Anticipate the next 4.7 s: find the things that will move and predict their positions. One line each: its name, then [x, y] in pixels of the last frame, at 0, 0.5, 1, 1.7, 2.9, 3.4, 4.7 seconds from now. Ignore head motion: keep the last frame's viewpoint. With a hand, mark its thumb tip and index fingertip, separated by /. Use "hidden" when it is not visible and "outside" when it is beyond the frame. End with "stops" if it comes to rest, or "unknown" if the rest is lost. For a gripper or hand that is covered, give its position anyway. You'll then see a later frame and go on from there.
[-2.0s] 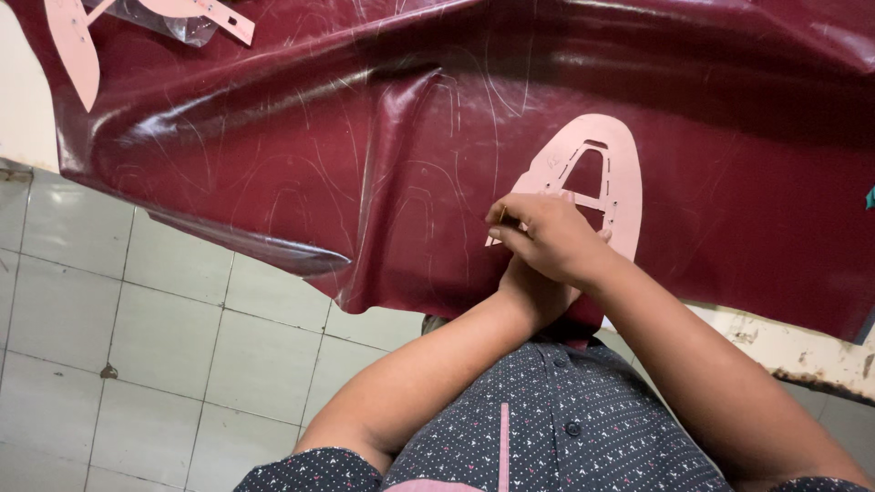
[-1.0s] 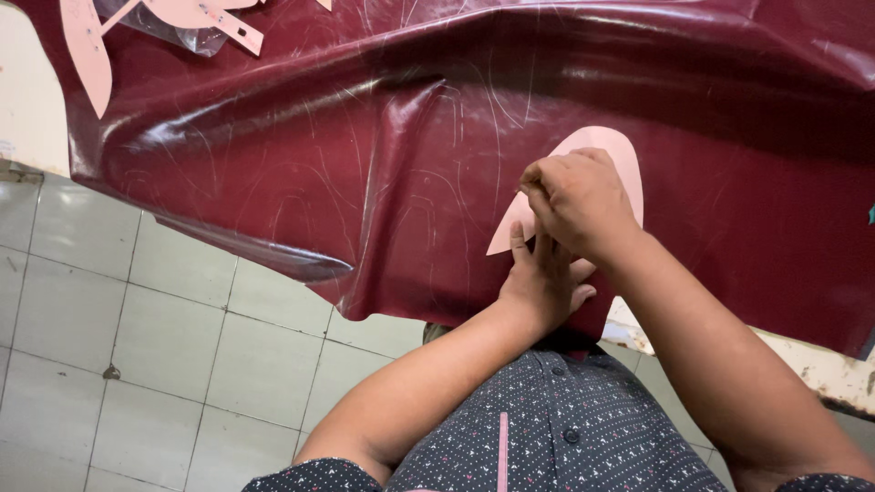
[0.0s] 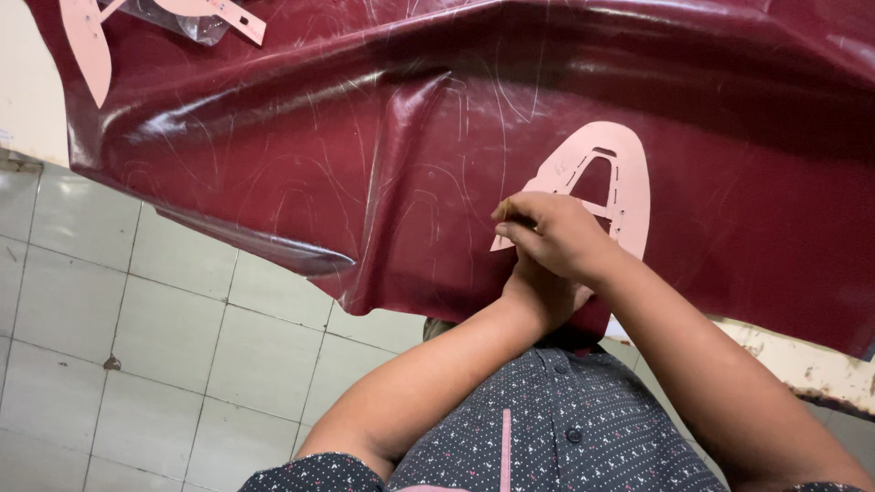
thin gold marking pen: [506, 212] [493, 233] [543, 176] [636, 113] [661, 310] [661, 310] [637, 235]
left hand: [592, 281]/[591, 238] [593, 278]/[615, 240] [596, 294]/[605, 248] [596, 291]/[614, 239] [588, 293]/[609, 240] [589, 295]/[610, 238] [587, 294]/[612, 245]
right hand: [500, 230]/[497, 217] [497, 237]/[494, 231] [545, 176]/[545, 176] [629, 111]/[631, 115] [656, 314]/[656, 308] [656, 314]/[657, 306] [630, 237]/[634, 229]

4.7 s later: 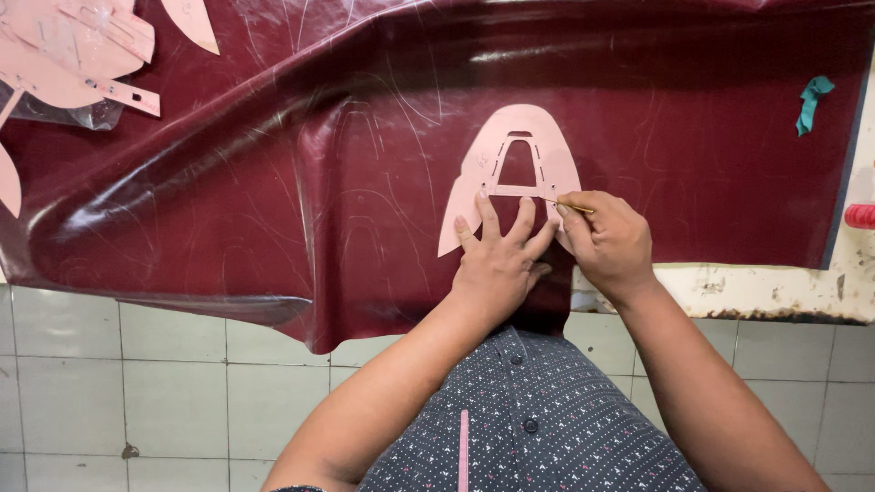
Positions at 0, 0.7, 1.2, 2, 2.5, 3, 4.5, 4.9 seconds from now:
thin gold marking pen: [570, 205] [567, 191] [545, 134] [528, 194] [531, 194] [519, 192] [506, 179] [503, 190]
left hand: [545, 272]/[555, 219] [545, 274]/[556, 216] [548, 277]/[560, 219] [549, 272]/[551, 222] [549, 268]/[551, 219] [464, 210]/[474, 189] [459, 209]/[469, 189] [460, 198]/[473, 176]
right hand: [564, 209]/[566, 200] [561, 195]/[564, 188] [539, 133]/[543, 129] [524, 199]/[526, 190] [529, 197]/[529, 188] [518, 198]/[520, 189] [504, 181]/[506, 174] [503, 194]/[502, 185]

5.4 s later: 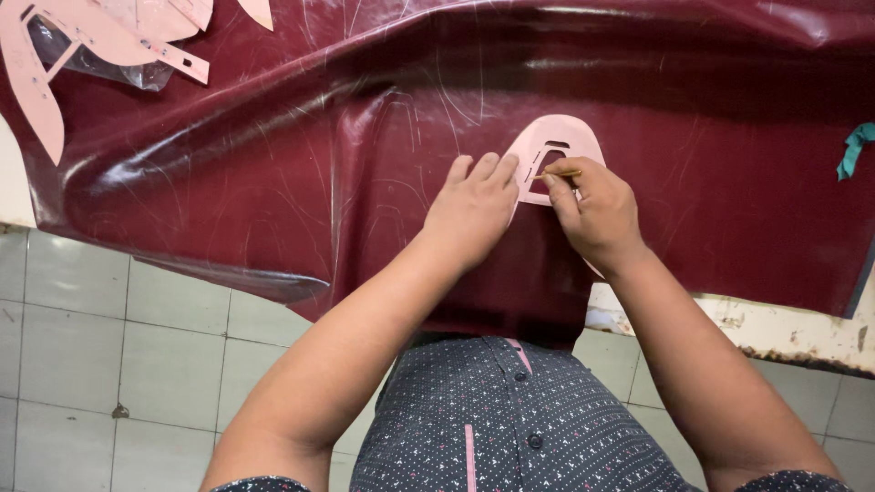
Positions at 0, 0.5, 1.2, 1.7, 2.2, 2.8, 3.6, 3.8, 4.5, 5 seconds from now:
pink A-shaped shoe pattern template: [541, 194] [541, 194] [541, 194] [541, 194] [541, 194] [541, 194] [541, 194] [541, 194] [555, 232] [714, 247]
thin gold marking pen: [555, 174] [564, 146] [581, 134] [597, 146] [599, 174] [609, 199] [616, 223] [606, 225] hidden hidden
large maroon leather sheet: [462, 148] [462, 148] [462, 148] [462, 148] [462, 148] [462, 148] [462, 148] [462, 148] [473, 167] [535, 129]
left hand: [500, 205]/[507, 186] [513, 206]/[522, 185] [513, 201]/[537, 163] [517, 206]/[556, 193] [518, 208]/[556, 199] [518, 208]/[554, 199] [518, 206]/[554, 200] [518, 204]/[553, 196] [484, 251]/[474, 196] [480, 276]/[471, 222]
right hand: [551, 180]/[553, 174] [559, 150]/[562, 144] [575, 137]/[575, 130] [591, 146]/[593, 144] [590, 174]/[594, 172] [603, 200]/[603, 192] [607, 222]/[609, 216] [611, 225]/[608, 223] [597, 296]/[599, 289] [733, 319]/[737, 305]

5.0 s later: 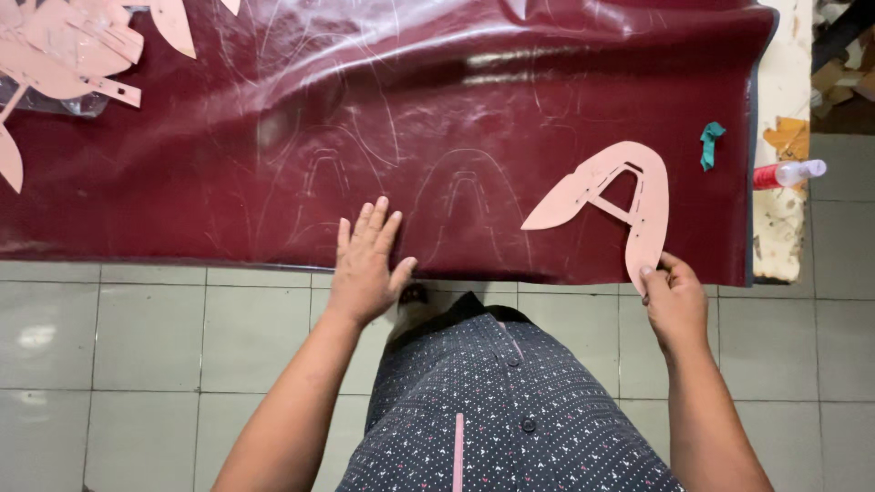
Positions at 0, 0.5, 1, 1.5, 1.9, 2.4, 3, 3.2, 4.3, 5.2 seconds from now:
pink A-shaped shoe pattern template: [611, 205] [610, 145] [496, 170] [477, 151] [475, 151] stops
thin gold marking pen: hidden hidden [573, 187] [549, 185] [547, 186] [548, 191] stops
large maroon leather sheet: [424, 116] [418, 101] [413, 104] [400, 118] stops
left hand: [412, 261]/[395, 211] [412, 202]/[403, 169] [413, 141]/[407, 97] [408, 188]/[414, 145] [407, 186]/[415, 147] [409, 191]/[416, 150] [398, 169]/[416, 151] [408, 188]/[414, 151] stops
right hand: [646, 268]/[649, 257] [642, 208]/[647, 185] [550, 189]/[570, 168] [527, 196]/[533, 161] [526, 199]/[534, 165] stops

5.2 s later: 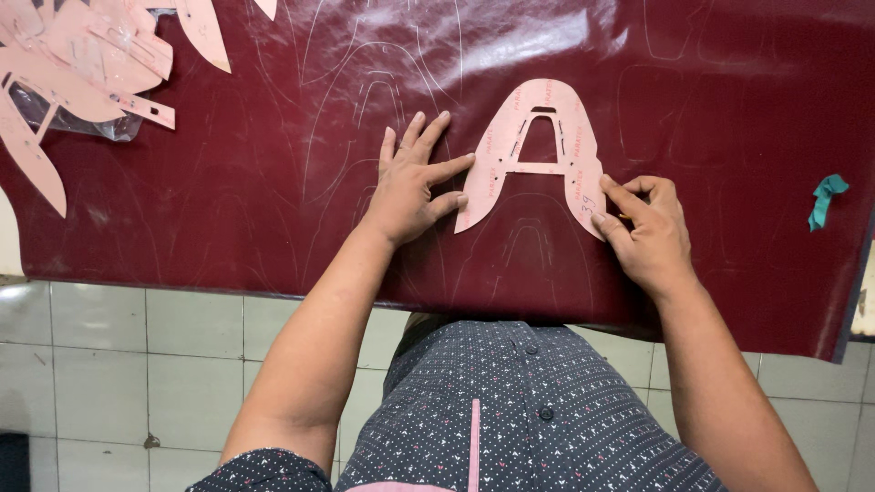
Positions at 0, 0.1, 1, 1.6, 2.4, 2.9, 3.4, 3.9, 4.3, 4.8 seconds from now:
thin gold marking pen: [622, 215] [622, 214] [623, 215] [622, 215] [622, 213] [630, 136] [615, 114] [602, 94] [592, 79] [623, 223]
left hand: [465, 205]/[473, 162] [465, 205]/[473, 162] [456, 185]/[473, 159] [466, 206]/[472, 161] [540, 223]/[530, 182] [572, 238]/[580, 172] [569, 220]/[586, 178] [579, 242]/[578, 180] [578, 244]/[585, 173] [566, 245]/[575, 177]
right hand: [597, 220]/[604, 182] [597, 220]/[605, 182] [596, 219]/[604, 182] [597, 219]/[603, 183] [596, 218]/[603, 182] [596, 157]/[590, 143] [462, 222]/[467, 218] [502, 113]/[501, 118] [579, 80]/[586, 88] [617, 223]/[618, 222]

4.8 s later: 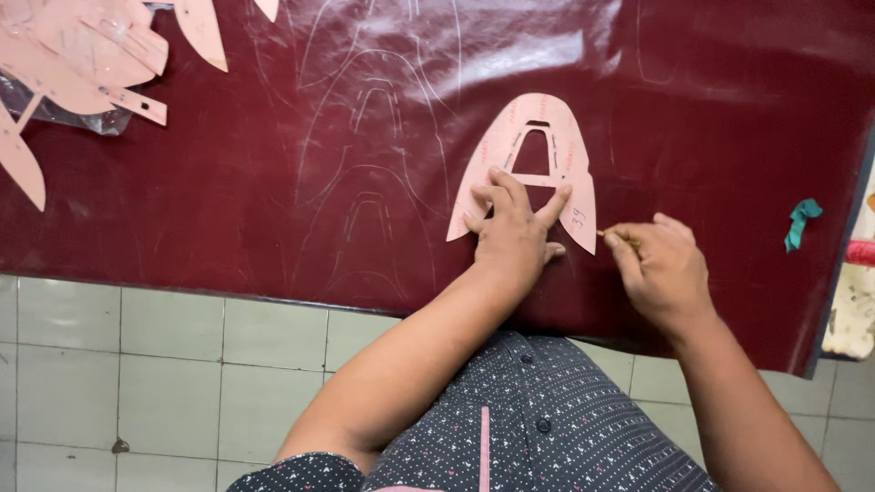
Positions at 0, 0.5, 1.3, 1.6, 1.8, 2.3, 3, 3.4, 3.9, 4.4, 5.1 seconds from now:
thin gold marking pen: [614, 235] [610, 258] [576, 191] [588, 179] [578, 176] [551, 126] [549, 173] [536, 180] [497, 228] [510, 216] [526, 150]
left hand: [558, 255]/[569, 189] [556, 254]/[567, 187] [562, 254]/[547, 177] [563, 255]/[548, 177] [566, 255]/[551, 176] [573, 255]/[556, 174] [501, 201]/[506, 175] stops
right hand: [609, 236]/[609, 235] [606, 260]/[607, 257] [570, 191]/[572, 187] [578, 180]/[580, 175] [574, 174]/[577, 171] [549, 131]/[554, 128] [549, 174]/[550, 172] [536, 184]/[537, 180] [496, 236]/[499, 227] [512, 222]/[512, 218] [524, 154]/[527, 152]

